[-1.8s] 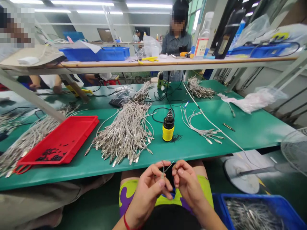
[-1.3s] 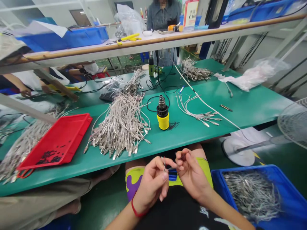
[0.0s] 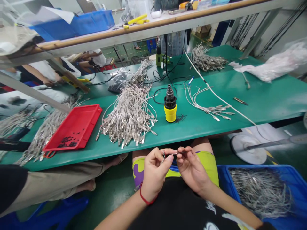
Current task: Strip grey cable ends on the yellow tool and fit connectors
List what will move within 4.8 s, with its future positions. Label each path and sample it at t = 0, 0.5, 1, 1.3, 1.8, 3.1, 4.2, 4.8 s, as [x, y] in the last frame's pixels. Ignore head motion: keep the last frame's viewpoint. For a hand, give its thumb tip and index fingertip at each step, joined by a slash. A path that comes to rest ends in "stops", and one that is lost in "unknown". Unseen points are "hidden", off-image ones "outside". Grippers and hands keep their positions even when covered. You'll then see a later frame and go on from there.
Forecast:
grey cable with metal connector: [164, 157] [162, 155] [161, 155] [161, 156] [160, 155] [164, 157] [168, 158] [171, 161]
thin black sleeve tube: [175, 154] [173, 154] [174, 156] [173, 155] [172, 154] [172, 155] [168, 148] [177, 149]
left hand: [173, 156]/[162, 164] [171, 156]/[161, 165] [170, 156]/[160, 163] [169, 156]/[160, 164] [169, 155]/[159, 162] [173, 158]/[163, 164] [167, 156]/[166, 157] [174, 161]/[173, 156]
right hand: [188, 153]/[187, 150] [185, 153]/[184, 149] [184, 154]/[184, 151] [184, 154]/[184, 151] [182, 155]/[182, 150] [183, 153]/[181, 150] [179, 156]/[177, 152] [172, 162]/[170, 156]

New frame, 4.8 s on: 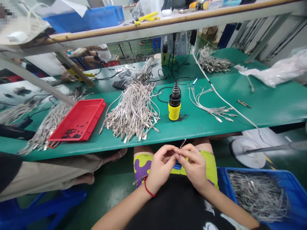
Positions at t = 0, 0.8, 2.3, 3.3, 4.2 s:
grey cable with metal connector: [177, 155] [172, 152] [169, 160] [172, 167] [173, 167]
thin black sleeve tube: [182, 144] [170, 144] hidden hidden hidden
left hand: [179, 155]/[179, 151] [174, 152]/[175, 145] [172, 145]/[171, 147] [172, 144]/[170, 140] [170, 142]/[170, 141]

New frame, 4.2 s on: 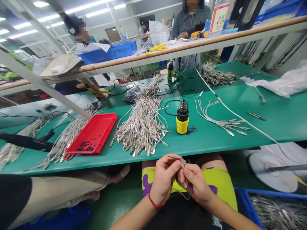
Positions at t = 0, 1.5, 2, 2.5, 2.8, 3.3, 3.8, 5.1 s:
grey cable with metal connector: [186, 188] [182, 155] [180, 140] [178, 140] [179, 140] [178, 140] [179, 140] [181, 139]
left hand: [181, 161]/[181, 159] [170, 173]/[169, 174] [164, 158]/[164, 159] [162, 157]/[163, 159] stops
right hand: [184, 169]/[181, 183] [194, 115]/[191, 123] [191, 100]/[189, 106] [189, 99]/[187, 106] [188, 99]/[187, 106] [188, 99]/[186, 105] [189, 99]/[188, 106] [193, 101]/[192, 107]

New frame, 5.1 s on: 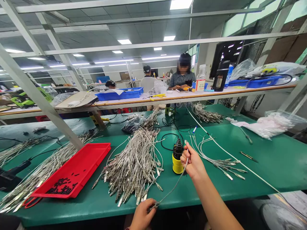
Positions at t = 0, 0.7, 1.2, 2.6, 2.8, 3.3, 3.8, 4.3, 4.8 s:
grey cable with metal connector: [177, 183] [180, 184] [202, 186] [200, 179] [200, 180] [201, 180] [201, 181] stops
left hand: [155, 208]/[156, 211] [158, 208]/[159, 213] [178, 202]/[180, 201] [178, 204]/[179, 204] stops
right hand: [187, 143]/[186, 148] [193, 142]/[190, 148] [183, 147]/[183, 151] [181, 144]/[183, 150] [180, 145]/[183, 151] [181, 147]/[183, 151] [181, 148]/[182, 152] [181, 150]/[180, 152] [181, 152]/[181, 155]

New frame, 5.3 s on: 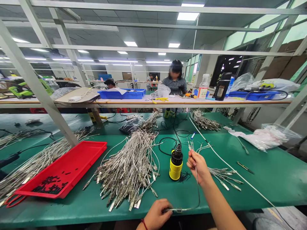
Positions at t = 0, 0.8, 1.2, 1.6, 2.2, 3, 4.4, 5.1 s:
grey cable with metal connector: [199, 192] [198, 188] [199, 187] [198, 184] [196, 176] [197, 195] outside outside
left hand: [174, 214]/[174, 214] [175, 213]/[174, 214] [175, 213]/[174, 214] [174, 211]/[174, 213] [174, 217]/[177, 206] [172, 217]/[175, 213] outside outside
right hand: [192, 150]/[189, 156] [190, 150]/[189, 154] [183, 156]/[186, 162] [184, 155]/[187, 160] [183, 148]/[187, 151] [191, 151]/[189, 156] [220, 206]/[214, 207] outside

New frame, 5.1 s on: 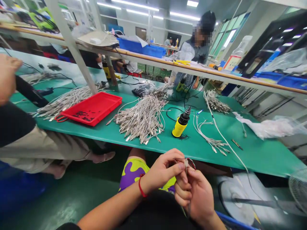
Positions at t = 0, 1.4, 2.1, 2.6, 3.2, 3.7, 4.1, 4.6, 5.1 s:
grey cable with metal connector: [189, 204] [194, 164] [196, 167] [197, 159] [196, 156] [197, 154] [189, 150] [184, 146] [184, 147]
left hand: [185, 166]/[187, 167] [195, 151]/[198, 159] [201, 161]/[198, 160] [200, 158]/[194, 158] [198, 153]/[194, 156] [194, 148]/[197, 153] [184, 162]/[187, 172] [181, 169]/[182, 170] [180, 172]/[182, 172]
right hand: [189, 169]/[187, 182] [193, 164]/[187, 174] [196, 162]/[198, 180] [194, 162]/[196, 178] [194, 160]/[195, 177] [197, 157]/[194, 167] [202, 122]/[197, 125] [198, 114]/[192, 117] [196, 114]/[191, 118]

